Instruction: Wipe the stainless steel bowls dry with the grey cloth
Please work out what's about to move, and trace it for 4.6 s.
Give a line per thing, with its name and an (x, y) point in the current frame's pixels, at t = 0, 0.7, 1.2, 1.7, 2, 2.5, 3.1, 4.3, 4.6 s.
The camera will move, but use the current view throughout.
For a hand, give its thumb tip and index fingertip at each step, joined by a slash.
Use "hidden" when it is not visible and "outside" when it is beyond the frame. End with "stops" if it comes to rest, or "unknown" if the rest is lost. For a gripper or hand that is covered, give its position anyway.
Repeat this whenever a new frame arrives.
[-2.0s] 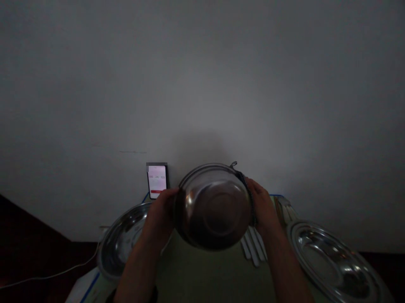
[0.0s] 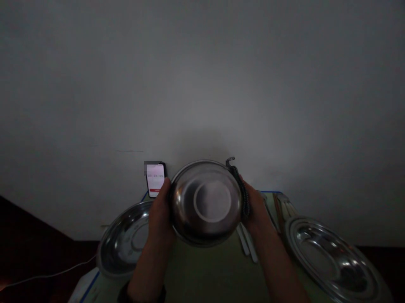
stainless steel bowl: (206, 203) (210, 202) (199, 189) (196, 183) (204, 171) (229, 210) (196, 178) (210, 209) (199, 190)
grey cloth: (242, 193) (248, 192) (234, 193) (257, 179) (210, 182) (245, 185) (201, 191) (244, 192) (234, 194)
left hand: (171, 181)/(178, 184) (175, 181)/(184, 187) (164, 188)/(174, 183) (161, 184)/(174, 171) (192, 188)/(199, 190) (221, 215)/(224, 232) (180, 186)/(194, 191) (178, 186)/(175, 213) (161, 180)/(173, 181)
right hand: (238, 176)/(229, 177) (240, 177)/(232, 177) (239, 179)/(226, 177) (261, 180)/(250, 180) (201, 211)/(202, 182) (245, 185)/(236, 171) (200, 209)/(204, 179) (242, 176)/(234, 181) (235, 177)/(226, 175)

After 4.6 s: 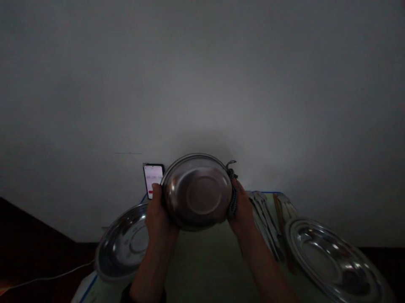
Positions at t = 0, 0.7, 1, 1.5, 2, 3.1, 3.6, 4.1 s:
stainless steel bowl: (197, 192) (204, 219) (198, 189) (209, 216) (204, 193) (204, 209) (210, 188) (208, 193)
grey cloth: (233, 195) (240, 197) (233, 202) (244, 199) (241, 194) (242, 198) (243, 206) (247, 199)
left hand: (159, 182)/(171, 184) (177, 184)/(180, 200) (161, 183)/(172, 180) (182, 185)/(186, 199) (166, 186)/(170, 189) (170, 181)/(176, 193) (176, 190)/(180, 189) unknown
right hand: (233, 178)/(225, 177) (231, 183)/(225, 181) (235, 182)/(225, 178) (238, 182)/(231, 179) (242, 180)/(231, 178) (237, 181)/(230, 178) (244, 184)/(235, 181) (246, 185)/(236, 180)

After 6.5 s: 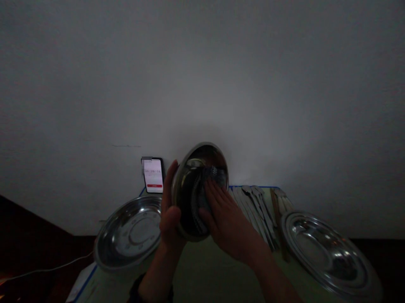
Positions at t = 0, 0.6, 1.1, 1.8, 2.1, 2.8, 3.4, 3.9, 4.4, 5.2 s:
stainless steel bowl: (200, 191) (199, 193) (228, 206) (271, 227) (268, 227) (273, 241) hidden hidden hidden hidden
grey cloth: (208, 192) (202, 195) (215, 223) (215, 223) (215, 223) (215, 223) (215, 223) (215, 223) (215, 223) (210, 229)
stack of nested steel bowls: (327, 253) (327, 253) (327, 253) (315, 243) (335, 265) (270, 238) (322, 248) (331, 257) stops
stainless steel bowl: (132, 231) (132, 231) (132, 231) (132, 231) (132, 231) (132, 231) (132, 231) (132, 231) (135, 233) (149, 211)
left hand: (175, 206)/(175, 164) (172, 178)/(183, 172) unknown
right hand: (200, 210)/(203, 184) (219, 210)/(207, 201) (262, 218)/(255, 207) (331, 235)/(332, 231) (352, 236)/(344, 231) (280, 218)/(273, 205) (334, 236)/(336, 235) (278, 216)/(277, 204) (214, 236)/(213, 222) (215, 235)/(214, 228)

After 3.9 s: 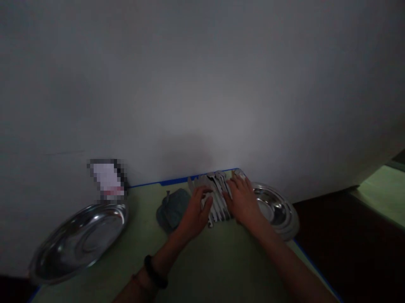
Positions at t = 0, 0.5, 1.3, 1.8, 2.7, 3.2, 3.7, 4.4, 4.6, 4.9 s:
grey cloth: (173, 210) (173, 210) (167, 218) (194, 195) (208, 196) (191, 211) (196, 197) (176, 198) (170, 197) (182, 193)
stainless steel bowl: (80, 241) (83, 245) (89, 214) (162, 223) (178, 213) (177, 225) (180, 219) (182, 220) (179, 220) (178, 219)
left hand: (210, 196)/(213, 191) (118, 248)/(121, 240) (94, 222)/(91, 225) (163, 248)/(169, 249) (157, 196)/(159, 193) (155, 234)/(159, 228) (158, 237)/(153, 211) (159, 235)/(157, 210) (159, 233)/(158, 212) (159, 231)/(155, 209)
right hand: (226, 191)/(227, 182) (177, 225)/(176, 213) (176, 223)/(177, 218) (201, 190)/(203, 190) (218, 189)/(215, 179) (205, 219)/(192, 199) (197, 199)/(201, 181) (180, 183)/(178, 182) (176, 189)/(174, 191) (181, 206)/(179, 199)

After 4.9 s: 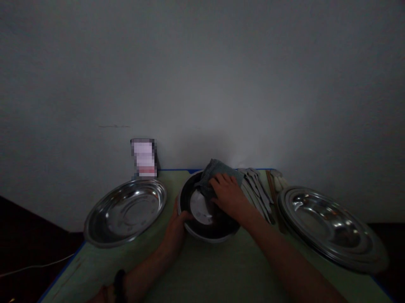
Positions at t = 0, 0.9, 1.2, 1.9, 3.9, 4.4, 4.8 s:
grey cloth: (220, 178) (221, 182) (220, 190) (220, 195) (212, 182) (217, 184) (220, 182)
stainless steel bowl: (210, 206) (211, 204) (211, 205) (211, 206) hidden (215, 215) (215, 218)
right hand: (214, 193)/(211, 186) (218, 193)/(214, 191) (217, 198)/(211, 194) (217, 197)/(214, 196) (220, 189)/(212, 166) (217, 193)/(219, 179) (220, 185)/(223, 181)

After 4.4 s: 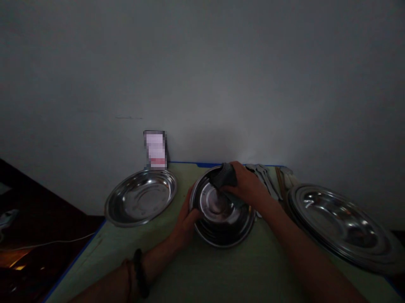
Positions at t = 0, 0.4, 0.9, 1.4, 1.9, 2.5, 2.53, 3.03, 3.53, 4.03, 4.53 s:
grey cloth: (225, 177) (228, 175) (246, 143) (245, 144) (263, 133) (238, 149) (235, 149) (230, 148) (277, 121) (246, 143) (244, 163)
stainless steel bowl: (222, 206) (222, 209) (213, 153) (223, 175) (227, 142) (217, 133) (214, 132) (201, 132) (217, 144) (223, 156) (222, 179)
left hand: (201, 212)/(201, 183) (202, 213)/(202, 184) (191, 163)/(181, 137) (215, 153)/(215, 156) (211, 125)/(218, 123) (194, 118)/(197, 115) (193, 119)/(195, 115) (183, 124)/(184, 120) (199, 129)/(200, 126) (213, 132)/(216, 126) (224, 143)/(230, 142)
right hand: (224, 186)/(227, 172) (228, 178)/(231, 174) (237, 144)/(242, 139) (246, 148)/(242, 143) (254, 133)/(259, 128) (242, 149)/(242, 144) (239, 154)/(238, 147) (242, 156)/(231, 150) (264, 136)/(260, 117) (238, 150)/(254, 131) (238, 158)/(239, 146)

